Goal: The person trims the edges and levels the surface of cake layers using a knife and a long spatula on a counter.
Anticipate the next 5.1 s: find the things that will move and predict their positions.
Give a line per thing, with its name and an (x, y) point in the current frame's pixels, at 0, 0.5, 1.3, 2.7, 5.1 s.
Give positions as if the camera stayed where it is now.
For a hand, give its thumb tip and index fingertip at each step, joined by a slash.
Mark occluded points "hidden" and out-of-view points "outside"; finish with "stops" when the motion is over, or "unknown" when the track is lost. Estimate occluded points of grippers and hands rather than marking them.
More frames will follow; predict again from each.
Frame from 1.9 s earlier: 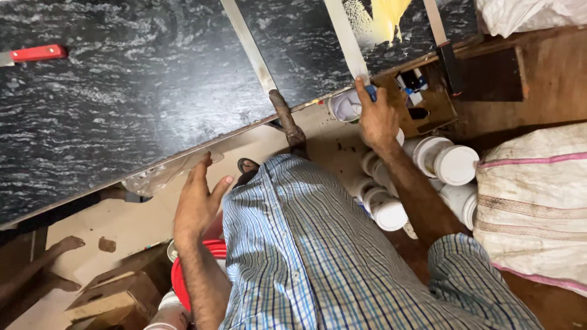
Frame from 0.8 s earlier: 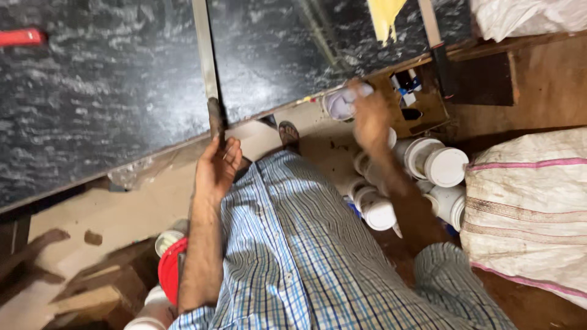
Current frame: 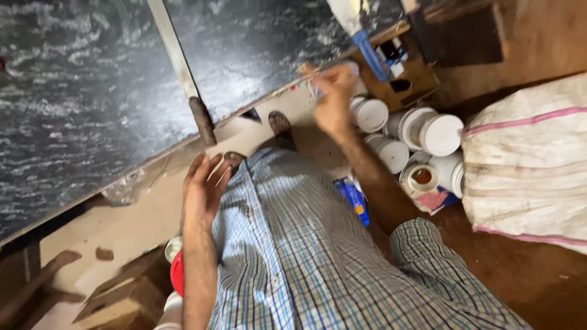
blue-handled spatula: (349, 20) (349, 20) (283, 16) (287, 62) (275, 52)
left hand: (206, 160)/(208, 152) (182, 170)/(183, 162) (185, 174)/(186, 166) (203, 173)/(199, 164) outside
right hand: (324, 91)/(311, 72) (395, 27)/(398, 10) (335, 92)/(319, 67) (331, 107)/(330, 84) (276, 122)/(274, 97)

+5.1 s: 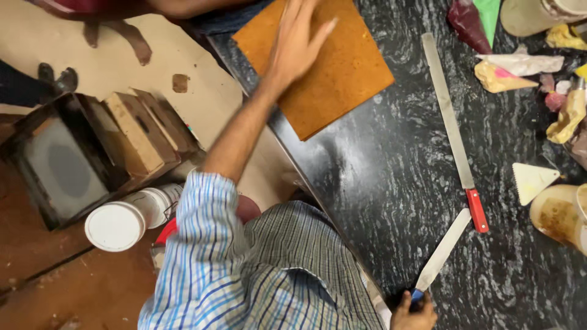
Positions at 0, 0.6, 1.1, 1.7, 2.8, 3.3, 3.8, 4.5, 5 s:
blue-handled spatula: (438, 258) (465, 275) (465, 275) (465, 275) (465, 275) (395, 198) (395, 167) (380, 192) (349, 207)
square golden sponge cake: (316, 62) (344, 73) (351, 51) (380, 95) (332, 64) stops
beige, pink and grey rag: hidden outside outside outside (336, 137) (353, 154) (372, 192) (358, 130) (344, 153)
left hand: (330, 26)/(317, 6) (263, 113)/(260, 105) (260, 21)/(263, 10) outside (358, 124)/(363, 132) (342, 173)/(362, 156) (360, 209)/(378, 188) (367, 120)/(380, 137) (362, 181)/(365, 172)
right hand: (404, 291)/(429, 292) (394, 152)/(389, 150) (364, 86)/(381, 80) (405, 145)/(431, 153) (343, 208)/(349, 204) (368, 223)/(383, 220) (361, 216)/(367, 216) (347, 242)/(348, 239) (324, 241)/(332, 239)

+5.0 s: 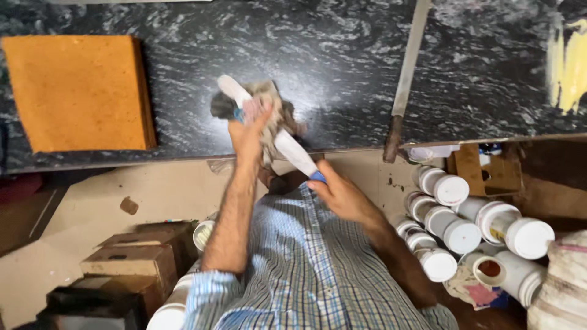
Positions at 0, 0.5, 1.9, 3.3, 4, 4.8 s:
blue-handled spatula: (282, 140) (459, 87) (474, 63) stops
long knife with brown handle: (407, 73) (407, 73) (321, 163) (393, 61) stops
beige, pink and grey rag: (260, 112) (213, 95) (278, 90) (301, 101) (308, 87) outside
left hand: (270, 112)/(264, 104) (238, 87)/(197, 75) (284, 79)/(266, 61) (296, 84)/(302, 77) (325, 144)/(350, 127) (339, 154)/(336, 114)
right hand: (310, 182)/(315, 172) (454, 133)/(466, 123) (346, 193)/(356, 188) (310, 105)/(308, 93) (325, 106)/(325, 89) outside

